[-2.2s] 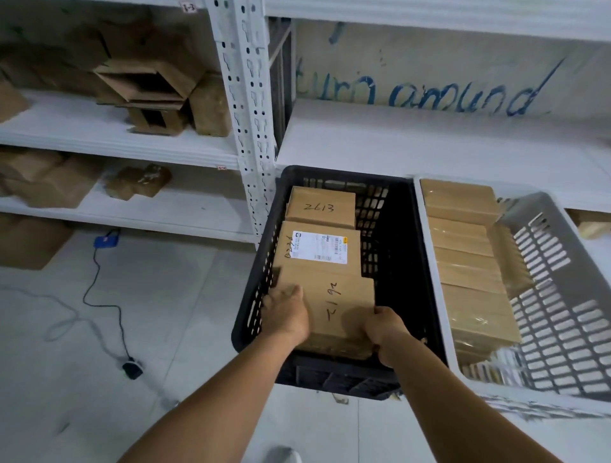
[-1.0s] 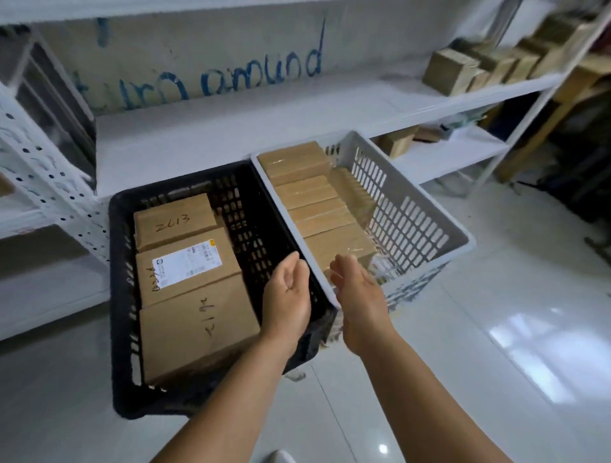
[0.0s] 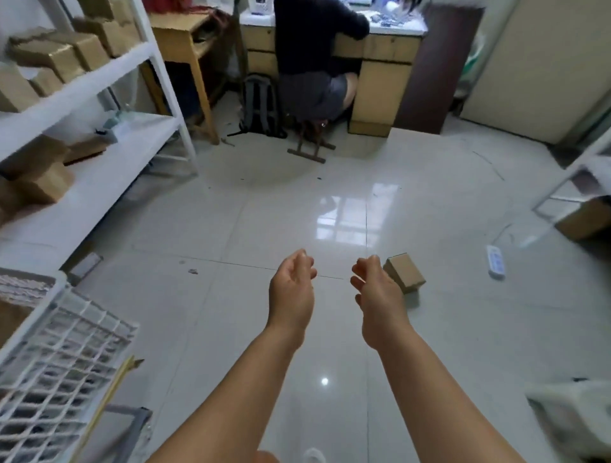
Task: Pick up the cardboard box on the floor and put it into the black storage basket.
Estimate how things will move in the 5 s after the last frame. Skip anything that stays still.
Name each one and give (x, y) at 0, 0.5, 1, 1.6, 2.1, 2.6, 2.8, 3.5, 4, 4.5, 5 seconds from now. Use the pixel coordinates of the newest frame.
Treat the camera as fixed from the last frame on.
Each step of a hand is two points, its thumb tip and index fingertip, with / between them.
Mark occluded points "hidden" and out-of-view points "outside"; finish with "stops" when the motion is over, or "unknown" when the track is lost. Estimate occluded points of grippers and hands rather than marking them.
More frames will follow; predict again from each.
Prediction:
small cardboard box marked 2616: (405, 272) (405, 272) (405, 272) (405, 272) (405, 272) (405, 273) (402, 277) (424, 237) (436, 195) (415, 160) (334, 152)
left hand: (301, 252)/(304, 247) (365, 202)/(371, 206) (408, 180)/(414, 186) (457, 177)/(459, 184) (423, 216)/(424, 220) (404, 247)/(396, 249) (401, 253)/(393, 253) (413, 204)/(412, 213) (419, 162)/(422, 173) (397, 138)/(403, 143) (311, 137)/(325, 141)
right hand: (367, 260)/(350, 267) (427, 230)/(405, 238) (462, 207)/(444, 211) (498, 198)/(485, 201) (460, 237)/(451, 241) (430, 271)/(427, 279) (425, 276)/(421, 284) (458, 231)/(446, 234) (479, 182)/(467, 189) (457, 144)/(448, 149) (376, 122)/(368, 131)

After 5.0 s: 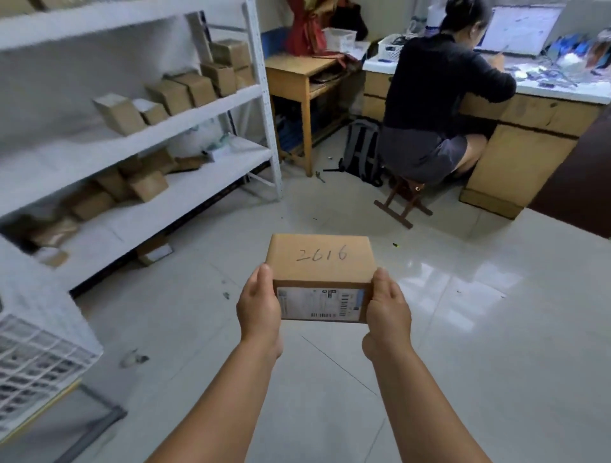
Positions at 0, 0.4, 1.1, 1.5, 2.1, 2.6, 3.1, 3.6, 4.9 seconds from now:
small cardboard box marked 2616: (321, 278) (132, 321) outside outside outside outside outside outside outside
left hand: (264, 264)/(283, 274) (12, 348)/(49, 355) outside outside outside outside outside outside outside
right hand: (382, 267)/(367, 274) (188, 297)/(170, 311) outside outside outside outside outside outside outside

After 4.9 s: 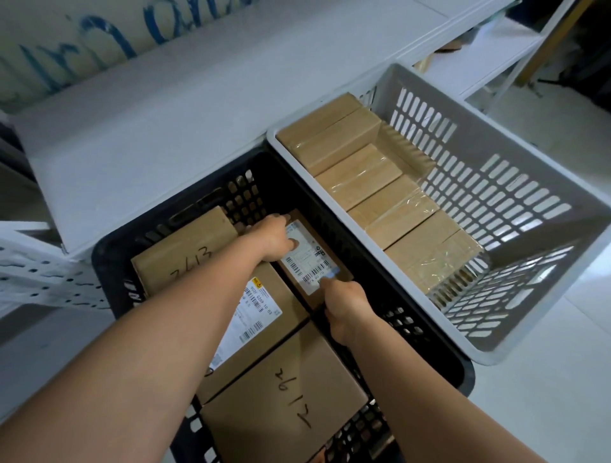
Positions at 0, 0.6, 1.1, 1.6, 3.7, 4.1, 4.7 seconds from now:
left hand: (296, 240)/(285, 215) (271, 268)/(304, 254) (282, 265)/(277, 242) (319, 408)/(272, 342) (278, 326)/(261, 270) (282, 309)/(239, 276) (464, 310)/(399, 260)
right hand: (319, 282)/(316, 283) (318, 275)/(324, 286) (316, 276)/(316, 274) (318, 331)/(308, 335) (300, 285)/(310, 275) (302, 271)/(302, 280) (501, 273)/(457, 246)

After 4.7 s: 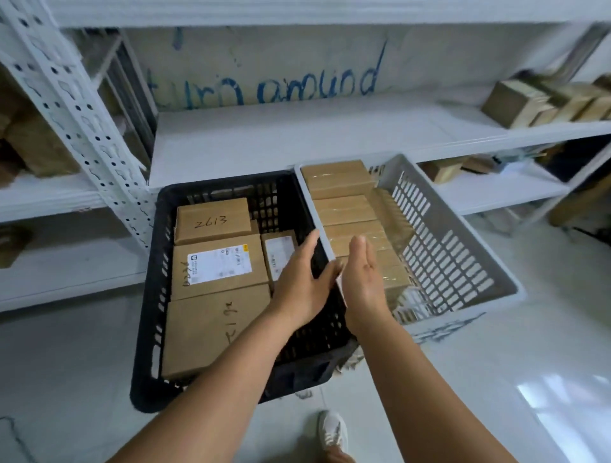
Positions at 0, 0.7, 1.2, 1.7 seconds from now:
left hand: (339, 259)/(317, 226) (381, 297)/(392, 249) (370, 285)/(392, 243) (397, 246)/(378, 213)
right hand: (360, 238)/(357, 235) (418, 264)/(405, 271) (398, 266)/(382, 271) (403, 214)/(391, 229)

